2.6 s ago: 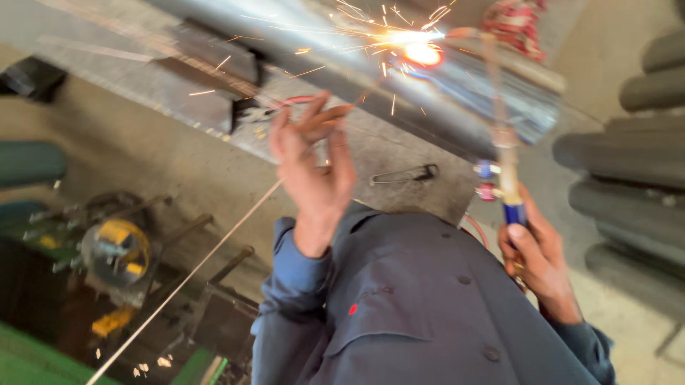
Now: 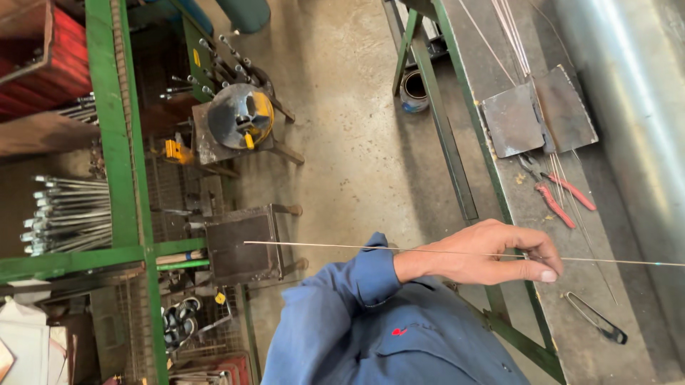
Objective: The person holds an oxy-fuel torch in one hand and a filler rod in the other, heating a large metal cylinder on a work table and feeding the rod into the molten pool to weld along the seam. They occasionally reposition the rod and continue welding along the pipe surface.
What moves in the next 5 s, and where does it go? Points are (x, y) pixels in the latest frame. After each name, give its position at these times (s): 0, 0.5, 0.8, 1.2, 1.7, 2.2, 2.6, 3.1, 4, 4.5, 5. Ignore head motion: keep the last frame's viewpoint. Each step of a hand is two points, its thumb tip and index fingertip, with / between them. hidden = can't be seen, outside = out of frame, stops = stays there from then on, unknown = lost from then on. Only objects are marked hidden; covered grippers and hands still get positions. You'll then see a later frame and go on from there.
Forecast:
oxy-fuel torch with blue handle: hidden hidden hidden outside outside outside outside outside (677, 369) stops
thin copper-coloured filler rod: (503, 256) (492, 260) (487, 257) (508, 263) (523, 235) (551, 227) (564, 220) (551, 227) (595, 242) (587, 246) (582, 244)
left hand: (548, 279)/(548, 278) (536, 282)/(535, 281) (527, 277)/(531, 273) (512, 282)/(526, 270) (512, 250)/(524, 230) (548, 239)/(553, 213) (549, 223)/(551, 208) (558, 230)/(566, 228) (613, 246)/(608, 250) stops

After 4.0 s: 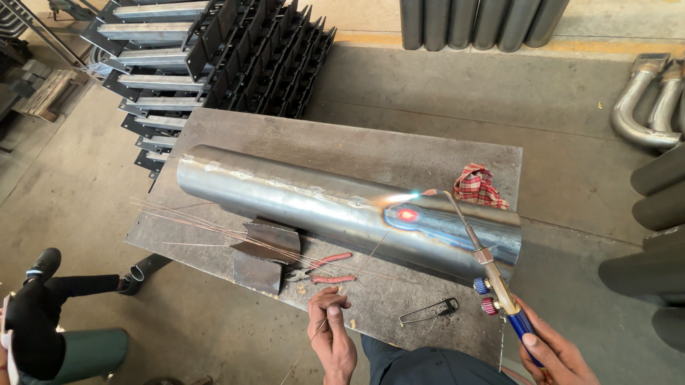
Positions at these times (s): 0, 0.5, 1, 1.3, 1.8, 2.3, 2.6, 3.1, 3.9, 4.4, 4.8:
thin copper-coloured filler rod: (326, 313) (324, 322) (323, 324) (322, 326) (322, 324) (315, 336) (318, 339) (312, 339) (366, 366) (367, 355) (368, 351)
left hand: (334, 305)/(344, 301) (335, 304)/(344, 299) (336, 303)/(345, 298) (336, 304)/(346, 300) (335, 303)/(345, 299) (337, 305)/(341, 301) (344, 305)/(340, 302) (338, 307)/(333, 306) (378, 329)/(379, 328) (387, 328)/(382, 326) (386, 331)/(382, 320)

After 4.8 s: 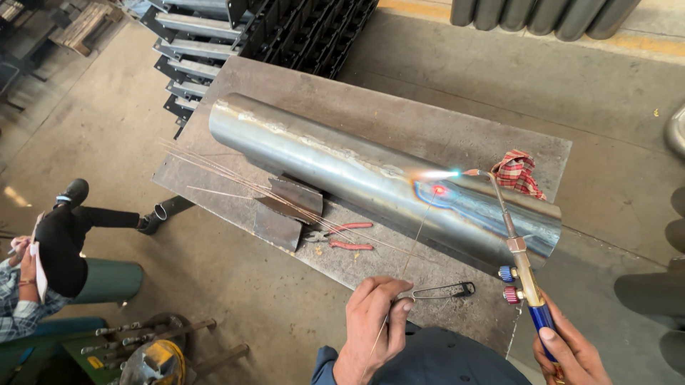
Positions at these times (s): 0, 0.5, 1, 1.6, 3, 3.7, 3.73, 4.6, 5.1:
oxy-fuel torch with blue handle: (524, 269) (521, 270) (522, 272) (521, 274) (514, 275) (511, 277) (511, 277) (512, 286) (509, 285)
thin copper-coloured filler rod: (387, 314) (385, 311) (375, 331) (377, 315) (372, 299) (361, 301) (363, 301) (362, 297) (347, 295)
left hand: (407, 299)/(406, 288) (404, 303)/(366, 283) (405, 307)/(395, 312) (399, 307)/(387, 292) (365, 319)/(356, 324) (354, 315)/(352, 317) (356, 313)/(355, 314) (379, 278)/(373, 279) (361, 279)/(349, 288)
right hand: (543, 333)/(537, 294) (542, 335)/(537, 299) (538, 334)/(535, 296) (538, 334)/(533, 295) (533, 335)/(527, 293) (533, 339)/(526, 295) (533, 339)/(526, 295) (533, 345)/(530, 306) (531, 345)/(528, 306)

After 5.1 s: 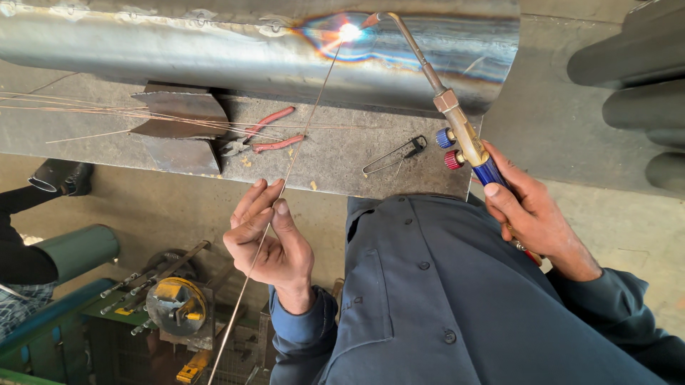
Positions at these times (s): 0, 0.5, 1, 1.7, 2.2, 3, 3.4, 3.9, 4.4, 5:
thin copper-coloured filler rod: (268, 227) (261, 228) (259, 227) (260, 226) (260, 226) (258, 224) (258, 223) (257, 221) (256, 218) (254, 215)
left hand: (279, 201)/(267, 217) (271, 196)/(261, 216) (268, 196)/(258, 219) (273, 195)/(261, 218) (272, 193)/(261, 215) (271, 189)/(260, 208) (272, 187)/(259, 205) (271, 183)/(259, 201) (270, 181)/(258, 198) (269, 177)/(257, 192)

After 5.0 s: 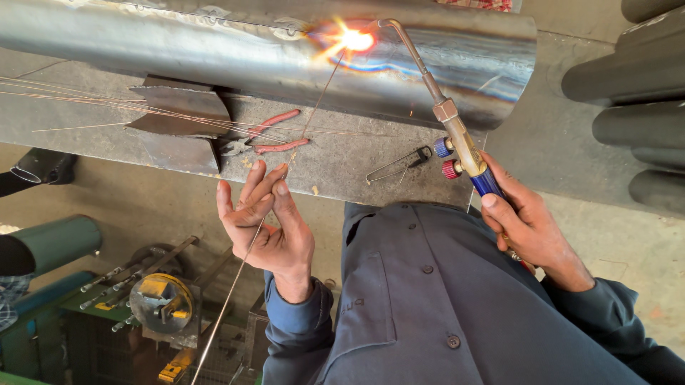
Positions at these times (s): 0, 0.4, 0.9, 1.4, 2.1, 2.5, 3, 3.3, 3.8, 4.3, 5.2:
thin copper-coloured filler rod: (262, 221) (262, 220) (258, 224) (263, 226) (259, 222) (256, 221) (255, 218) (254, 216) (255, 215) (247, 201) (240, 151)
left hand: (278, 183)/(266, 198) (277, 182)/(266, 199) (273, 190)/(261, 209) (277, 190)/(266, 213) (275, 183)/(265, 202) (273, 178)/(261, 197) (272, 177)/(264, 192) (272, 174)/(262, 190) (271, 172)/(259, 189) (262, 169)/(251, 179) (222, 160)/(236, 143)

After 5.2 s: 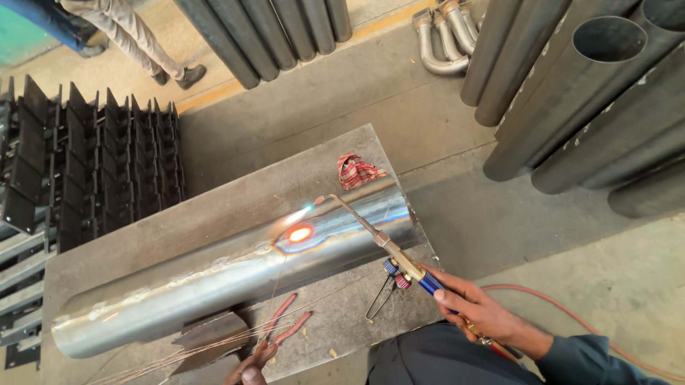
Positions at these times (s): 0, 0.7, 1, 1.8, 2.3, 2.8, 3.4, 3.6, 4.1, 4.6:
oxy-fuel torch with blue handle: (398, 256) (390, 295) (384, 288) (385, 259) (400, 264) stops
thin copper-coloured filler rod: (260, 348) outside outside (251, 364) (253, 376) outside outside outside outside (249, 382)
left hand: (248, 361)/(256, 344) outside/(236, 383) outside/(241, 381) (254, 355)/(246, 350) (265, 345)/(260, 339) (261, 345)/(254, 348) (255, 351)/(248, 364) (257, 351)/(247, 366) (258, 352)/(249, 367) (260, 347)/(251, 360)
right hand: (438, 293)/(419, 266) (418, 348)/(411, 308) (415, 344)/(403, 303) (423, 299)/(407, 269) (438, 300)/(425, 272) stops

